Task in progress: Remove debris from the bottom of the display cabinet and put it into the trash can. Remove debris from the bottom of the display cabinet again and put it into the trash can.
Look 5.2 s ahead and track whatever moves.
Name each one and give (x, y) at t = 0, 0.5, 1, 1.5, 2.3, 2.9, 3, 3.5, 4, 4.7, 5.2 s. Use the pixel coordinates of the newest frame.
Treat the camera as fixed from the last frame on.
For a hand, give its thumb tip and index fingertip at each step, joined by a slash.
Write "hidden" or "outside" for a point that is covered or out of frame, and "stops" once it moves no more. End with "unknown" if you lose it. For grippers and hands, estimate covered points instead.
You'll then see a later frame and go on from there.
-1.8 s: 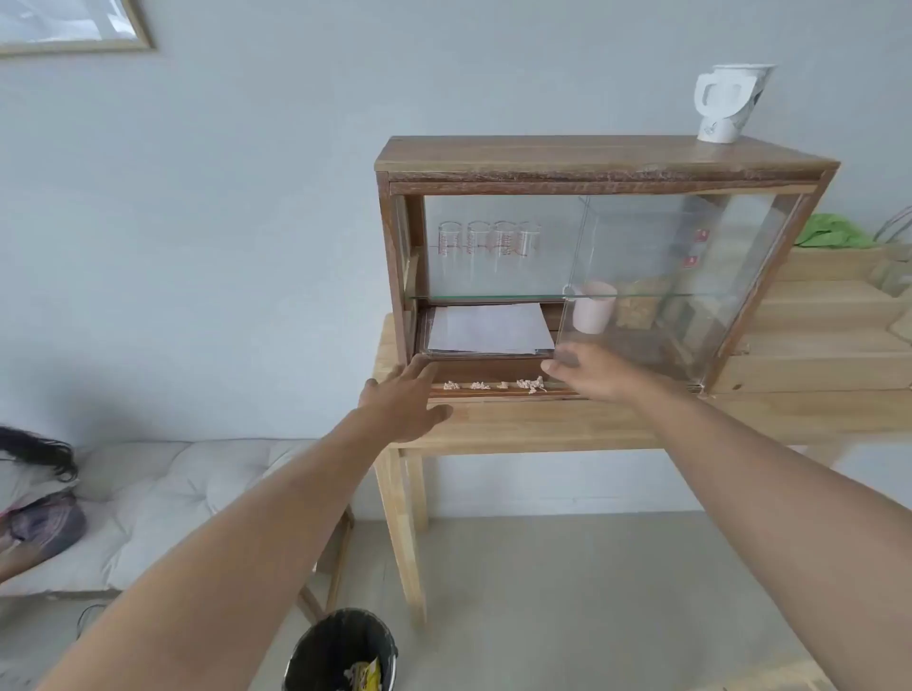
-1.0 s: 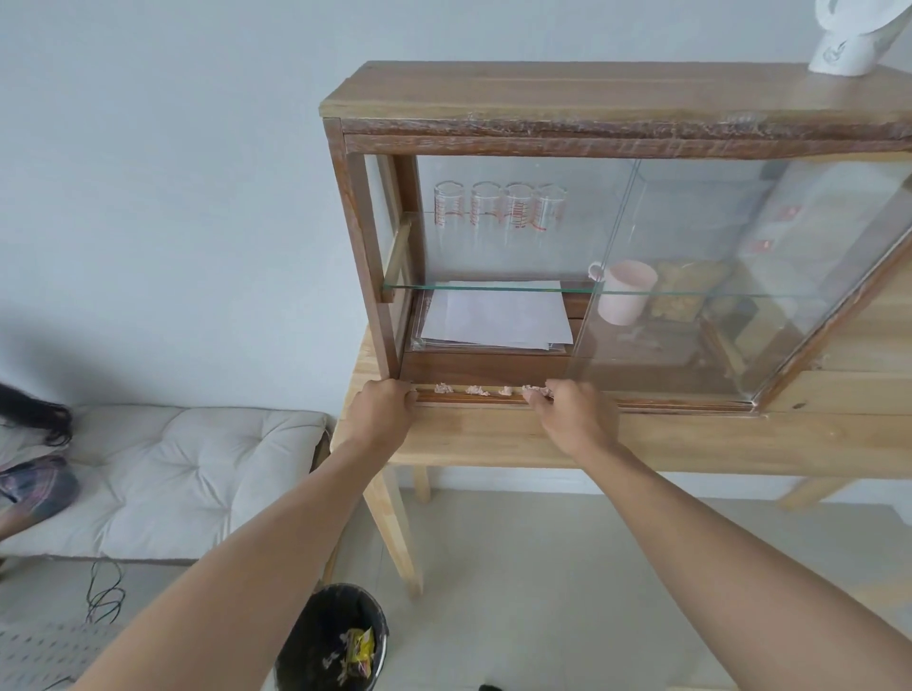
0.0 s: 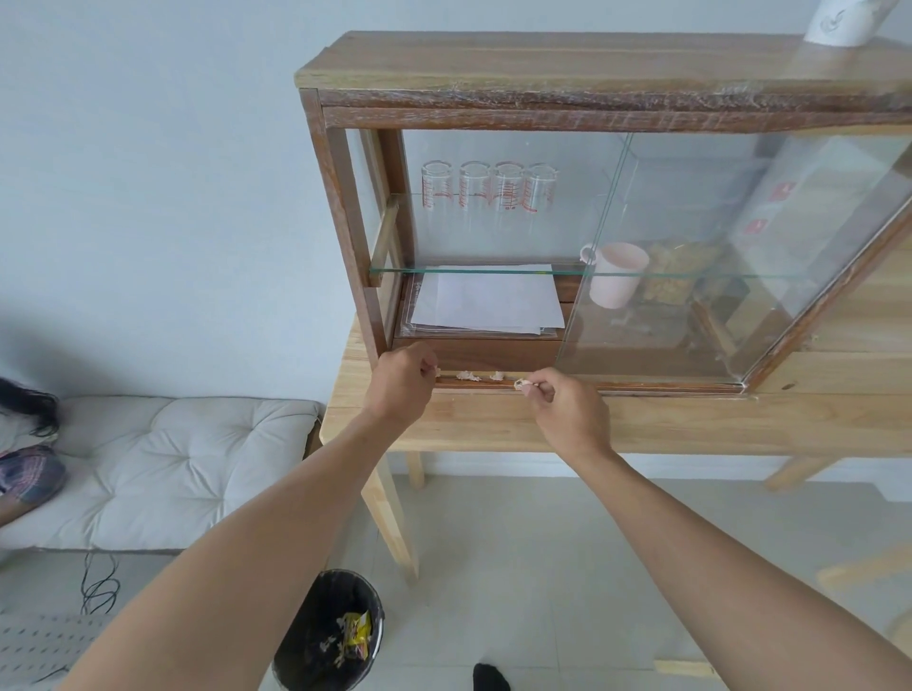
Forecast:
small pale debris scrap: (436, 372) (380, 485) (337, 573) (303, 643) hidden hidden hidden hidden hidden hidden hidden
pale debris clump: (524, 385) (418, 446) (307, 548) (324, 613) hidden hidden hidden hidden hidden hidden hidden
tiny pale debris bits: (496, 376) (496, 376) (496, 376) (496, 376) (496, 376) (496, 376) (496, 376) (496, 376) (496, 376) (493, 367) (418, 410)
left hand: (417, 372)/(430, 370) (344, 448)/(356, 440) (242, 585)/(252, 574) (291, 648)/(299, 639) (265, 632)/(250, 622) (288, 514)/(253, 467) (321, 481)/(288, 430) (457, 396)/(443, 365) (472, 371)/(472, 376) (442, 378)/(438, 385) (337, 425)/(335, 431)
right hand: (530, 387)/(526, 388) (423, 449)/(421, 447) (307, 546)/(312, 546) (323, 607)/(327, 609) (296, 600)/(303, 573) (314, 522)/(332, 473) (358, 495)/(375, 449) (517, 411)/(524, 406) (541, 396)/(538, 409) (494, 369)/(500, 390) (414, 419)/(421, 431)

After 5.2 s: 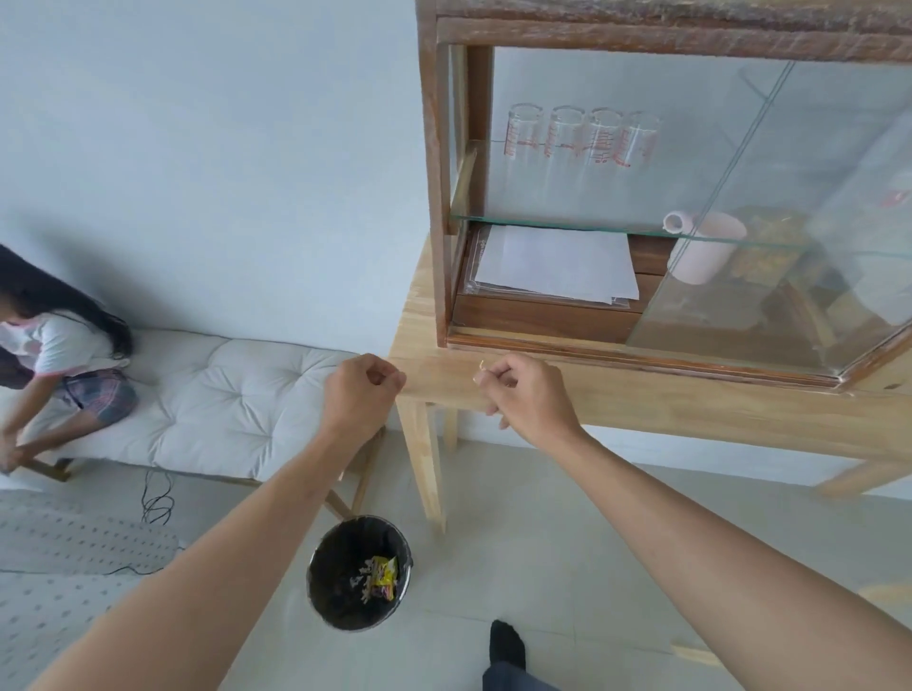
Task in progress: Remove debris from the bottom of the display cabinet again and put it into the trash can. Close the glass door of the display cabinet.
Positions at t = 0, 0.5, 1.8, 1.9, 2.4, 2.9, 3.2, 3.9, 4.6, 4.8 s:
tiny pale debris bits: (483, 368) (375, 507) hidden hidden hidden hidden hidden hidden hidden hidden
sliding glass cabinet door: (819, 239) (819, 239) (819, 239) (819, 239) (819, 239) (835, 251) (834, 248) (695, 236) (691, 238) (676, 236)
left hand: (400, 375)/(397, 380) (311, 515)/(314, 516) (265, 505)/(251, 477) (262, 472)/(246, 440) (409, 307)/(387, 264) (470, 263)/(434, 228) (472, 256)/(441, 225) (477, 267)/(447, 228) (483, 270)/(454, 222) (487, 276)/(454, 218)
right hand: (479, 376)/(486, 389) (375, 510)/(379, 514) (306, 486)/(311, 449) (300, 460)/(307, 422) (535, 346)/(530, 339) (724, 308)/(741, 223) (733, 291)/(752, 200) (590, 281)/(579, 184) (665, 288)/(716, 181) (645, 289)/(696, 178)

